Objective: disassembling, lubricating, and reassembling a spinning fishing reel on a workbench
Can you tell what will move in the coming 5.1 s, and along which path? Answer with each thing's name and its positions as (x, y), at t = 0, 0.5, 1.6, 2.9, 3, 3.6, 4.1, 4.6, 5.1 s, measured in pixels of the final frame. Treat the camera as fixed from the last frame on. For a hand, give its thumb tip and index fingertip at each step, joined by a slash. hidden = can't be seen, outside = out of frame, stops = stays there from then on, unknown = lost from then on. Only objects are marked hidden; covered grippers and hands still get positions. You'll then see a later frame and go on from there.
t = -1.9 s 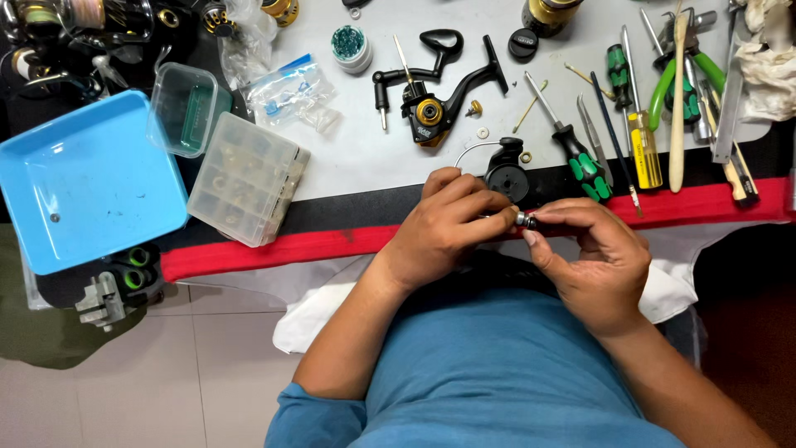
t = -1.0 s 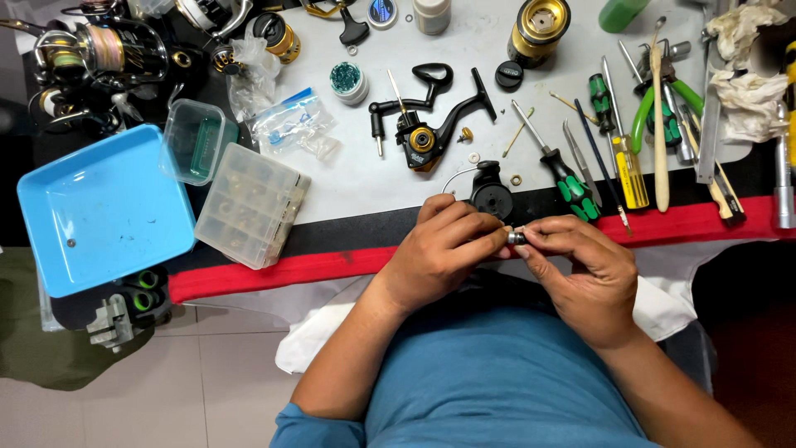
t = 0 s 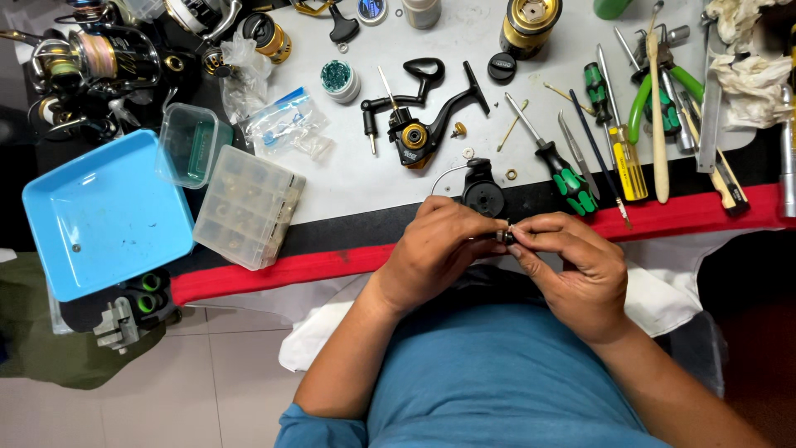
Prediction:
right hand: (512, 242)/(515, 238) (513, 242)/(516, 240) (508, 250)/(508, 248) (532, 240)/(544, 230) (527, 252)/(540, 242) (518, 231)/(527, 231) (514, 234)/(522, 231) (514, 240)/(516, 233) (518, 243)/(517, 238)

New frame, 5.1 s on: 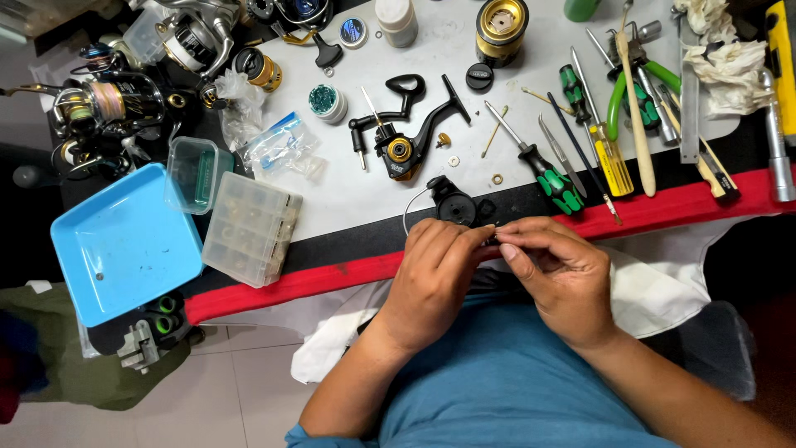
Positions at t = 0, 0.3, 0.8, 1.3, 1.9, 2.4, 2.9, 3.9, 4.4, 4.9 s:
black reel rotor with wire bail: (455, 210) (456, 211) (457, 210) (455, 196) (451, 203) (455, 205) (453, 204) (444, 203) (438, 205) (434, 206)
green and black Phillips screwdriver: (532, 158) (532, 158) (532, 158) (532, 159) (578, 253) (565, 255) (564, 254) (561, 244) stops
left hand: (484, 245)/(492, 228) (492, 248)/(490, 235) (478, 251)/(484, 237) (478, 242)/(476, 227) (473, 245)/(467, 235) (472, 249)/(469, 236) (465, 246)/(467, 237) (452, 240)/(464, 233) (447, 243)/(460, 236) (441, 245)/(458, 235)
right hand: (501, 246)/(500, 242) (499, 246)/(498, 240) (576, 209)/(570, 205) (537, 188)/(552, 158) (581, 274)/(584, 245) (570, 276)/(570, 247) (569, 274)/(571, 248) (550, 270)/(560, 241) (558, 261)/(542, 242) (547, 270)/(547, 237)

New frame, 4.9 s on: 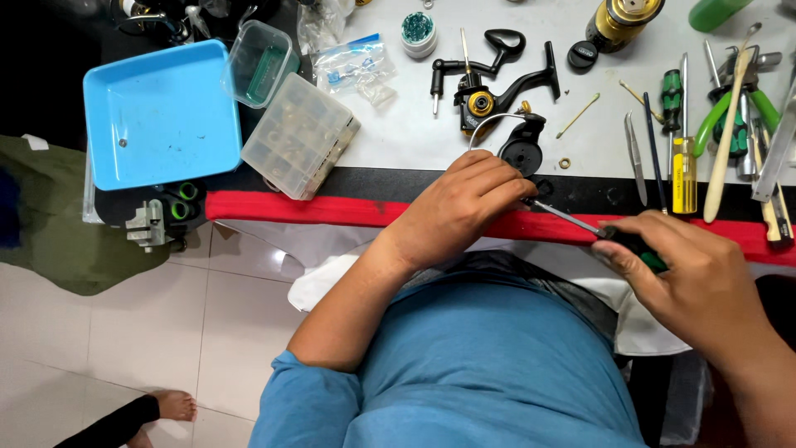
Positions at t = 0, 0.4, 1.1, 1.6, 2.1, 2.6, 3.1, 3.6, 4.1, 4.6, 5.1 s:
green and black Phillips screwdriver: (607, 234) (601, 242) (600, 247) (597, 246) (593, 251) (595, 250) (596, 252) (591, 256) stops
right hand: (599, 255)/(608, 225) (603, 257)/(593, 207) (579, 274)/(613, 229) (597, 267)/(596, 235) (588, 269)/(597, 241) (594, 265)/(609, 240) (592, 278)/(624, 244) (589, 275)/(600, 266) (587, 278)/(602, 259) (594, 271)/(607, 278) (576, 269)/(609, 281)

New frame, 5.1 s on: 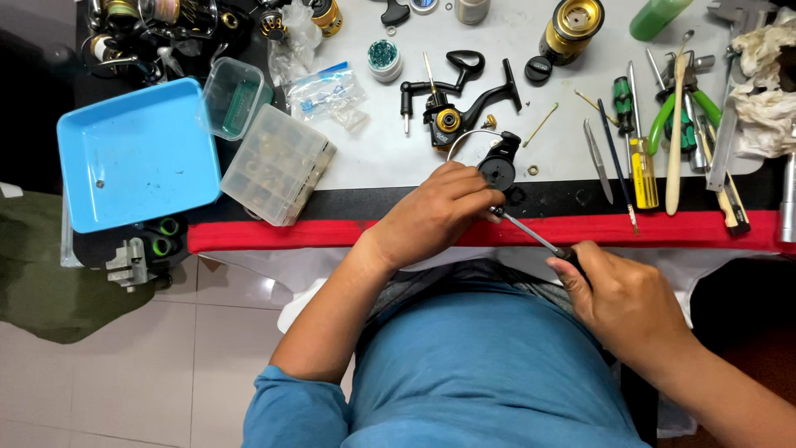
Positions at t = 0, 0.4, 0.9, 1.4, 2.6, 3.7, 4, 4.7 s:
black reel rotor with wire bail: (495, 173) (497, 172) (478, 206) (508, 242) (502, 315) (499, 314) (493, 295) (498, 269)
green and black Phillips screwdriver: (563, 255) (565, 258) (598, 172) (586, 151) stops
left hand: (490, 205)/(500, 203) (494, 209)/(501, 204) (485, 206)/(480, 197) (476, 229)/(481, 229) (507, 261)/(531, 280) (506, 260)/(534, 278) (490, 238)/(513, 259) (479, 215)/(512, 197)
right hand: (555, 269)/(587, 277) (558, 264)/(598, 289) (589, 193)/(606, 155) (574, 219)/(555, 180) (536, 278)/(541, 256) (527, 276)/(536, 263) (553, 257)/(539, 246) (537, 315)/(582, 233)

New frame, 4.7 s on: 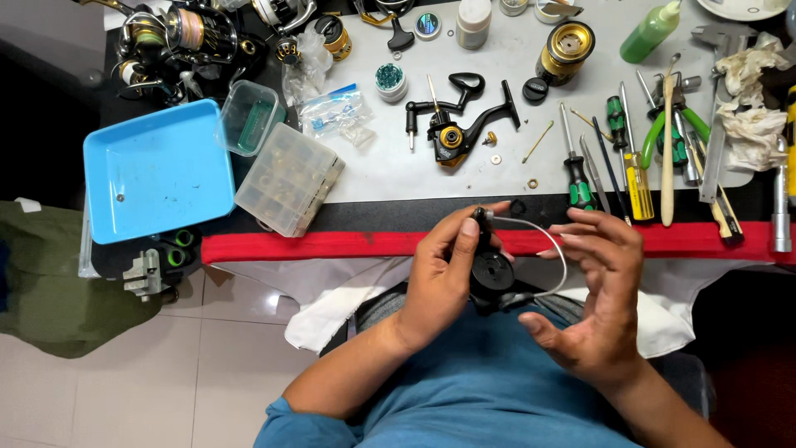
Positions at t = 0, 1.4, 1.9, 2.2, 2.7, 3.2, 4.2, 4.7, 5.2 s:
black reel rotor with wire bail: (493, 273) (525, 279) (520, 278) (509, 250) (463, 197) (486, 216) (478, 205) stops
green and black Phillips screwdriver: (573, 164) (573, 164) (573, 164) (573, 164) (572, 160) (601, 244) (579, 271) (579, 278) (575, 279)
left hand: (474, 221)/(505, 205) (563, 299)/(538, 274) (553, 287)/(531, 261) (530, 265)/(518, 235) (487, 219)/(463, 208) (507, 258)/(492, 234) (500, 234)/(483, 222) (501, 241)/(484, 226) (497, 244)/(484, 229)
right hand: (529, 315)/(570, 238) (554, 250)/(487, 223) (543, 256)/(502, 255) (526, 248)/(511, 205) (566, 189)/(576, 158) (605, 263)/(611, 240) (587, 295)/(588, 270) (582, 299)/(589, 284) (582, 301)/(587, 277)

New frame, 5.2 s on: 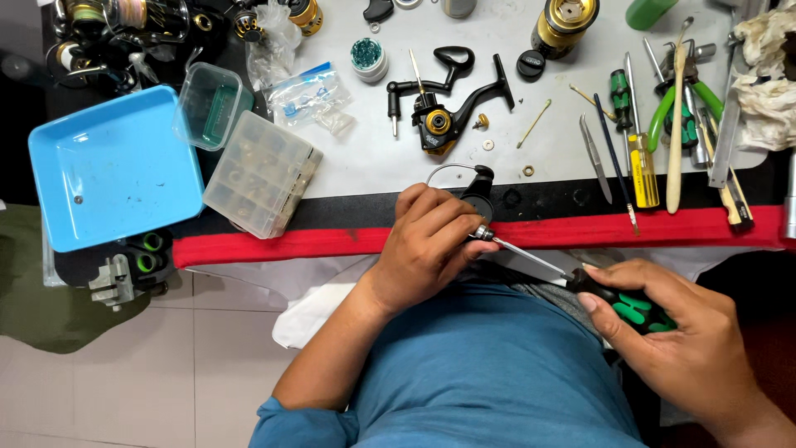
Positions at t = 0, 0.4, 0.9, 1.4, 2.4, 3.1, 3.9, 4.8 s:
black reel rotor with wire bail: (473, 209) (472, 208) (478, 209) (481, 201) (481, 196) (481, 192) stops
green and black Phillips screwdriver: (580, 281) (579, 281) (576, 288) (576, 281) (597, 258) (598, 243) (604, 250) (607, 243)
left hand: (495, 248)/(480, 229) (497, 246)/(480, 226) (494, 246)/(485, 233) (500, 243)/(489, 227) (509, 229)/(491, 218) (508, 221)/(490, 213) (510, 219)/(492, 210) (509, 214)/(490, 208)
right hand: (587, 305)/(593, 278) (586, 303)/(594, 279) (587, 286)/(564, 324) (580, 303)/(585, 275) (596, 270)/(615, 258) (604, 259)/(616, 235) (612, 270)/(631, 237) (604, 267)/(620, 233)

